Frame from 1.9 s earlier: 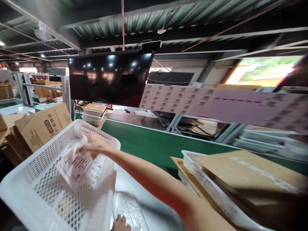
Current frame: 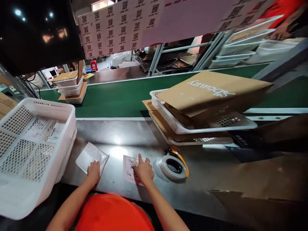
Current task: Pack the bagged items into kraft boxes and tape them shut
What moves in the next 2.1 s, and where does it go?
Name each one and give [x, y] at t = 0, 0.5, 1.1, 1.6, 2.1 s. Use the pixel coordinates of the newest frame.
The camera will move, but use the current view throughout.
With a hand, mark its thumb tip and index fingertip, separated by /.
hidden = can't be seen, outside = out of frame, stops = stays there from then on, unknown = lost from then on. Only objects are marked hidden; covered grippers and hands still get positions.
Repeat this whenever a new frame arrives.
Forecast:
pink printed card: [132, 170] [135, 172] [137, 173] [136, 172] [133, 179]
bunch of small clear bagged items: [134, 162] [135, 163] [137, 153] [139, 152] [139, 152]
left hand: [95, 170]/[98, 164] [98, 166]/[99, 165] [98, 167]/[99, 167] [99, 167]/[99, 167] [103, 165]/[100, 166]
right hand: [135, 164]/[139, 156] [135, 163]/[137, 163] [135, 155]/[138, 145] [137, 179]/[146, 172] [138, 189]/[145, 178]

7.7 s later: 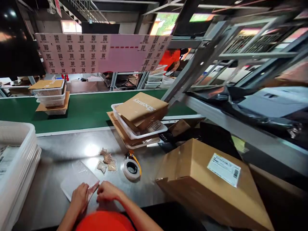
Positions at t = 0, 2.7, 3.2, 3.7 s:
white bubble mailer: [79, 183] [82, 182] [81, 176] [80, 178]
bunch of small clear bagged items: [106, 162] [90, 178] hidden hidden
left hand: [86, 190]/[89, 191] [86, 181]/[91, 177] [86, 186]/[90, 177] [84, 184]/[87, 175]
right hand: [96, 193]/[97, 191] [88, 182]/[88, 179] unknown

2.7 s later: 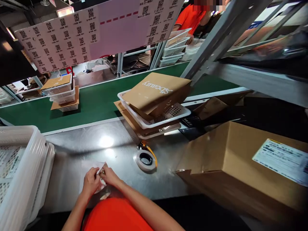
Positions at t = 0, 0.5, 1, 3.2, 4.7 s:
white bubble mailer: [94, 176] [93, 170] [92, 172] [98, 174] [101, 177]
left hand: [98, 175]/[102, 171] [98, 180]/[102, 171] [97, 178]/[99, 169] [99, 195]/[104, 173] [105, 203]/[108, 185]

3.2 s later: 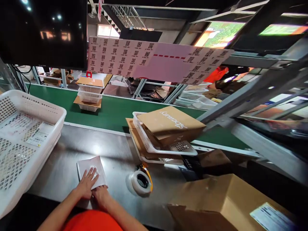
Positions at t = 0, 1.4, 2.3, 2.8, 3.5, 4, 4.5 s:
white bubble mailer: [91, 175] [94, 178] [92, 184] stops
left hand: [88, 193]/[97, 175] [91, 203]/[98, 188] [78, 203]/[75, 197] [79, 205]/[76, 210] [76, 207]/[76, 209] [73, 204]/[82, 198] [75, 201]/[81, 199]
right hand: [95, 199]/[93, 198] [98, 197]/[97, 196] [95, 199]/[90, 193] [79, 206]/[78, 207] [77, 205]/[76, 206] [115, 226]/outside outside

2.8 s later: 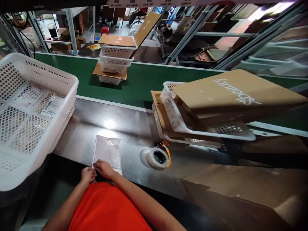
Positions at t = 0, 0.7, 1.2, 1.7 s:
left hand: [96, 167]/[94, 170] [94, 169]/[93, 170] [91, 166]/[98, 163] [92, 165]/[97, 164]
right hand: [96, 168]/[95, 168] [94, 168]/[93, 167] [128, 188]/[128, 192] [156, 223]/[149, 216]

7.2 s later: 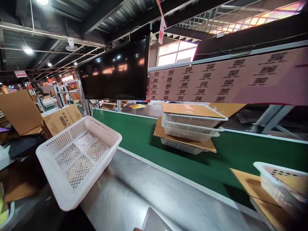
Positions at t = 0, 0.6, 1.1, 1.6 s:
white bubble mailer: [155, 223] [155, 223] [155, 223] outside

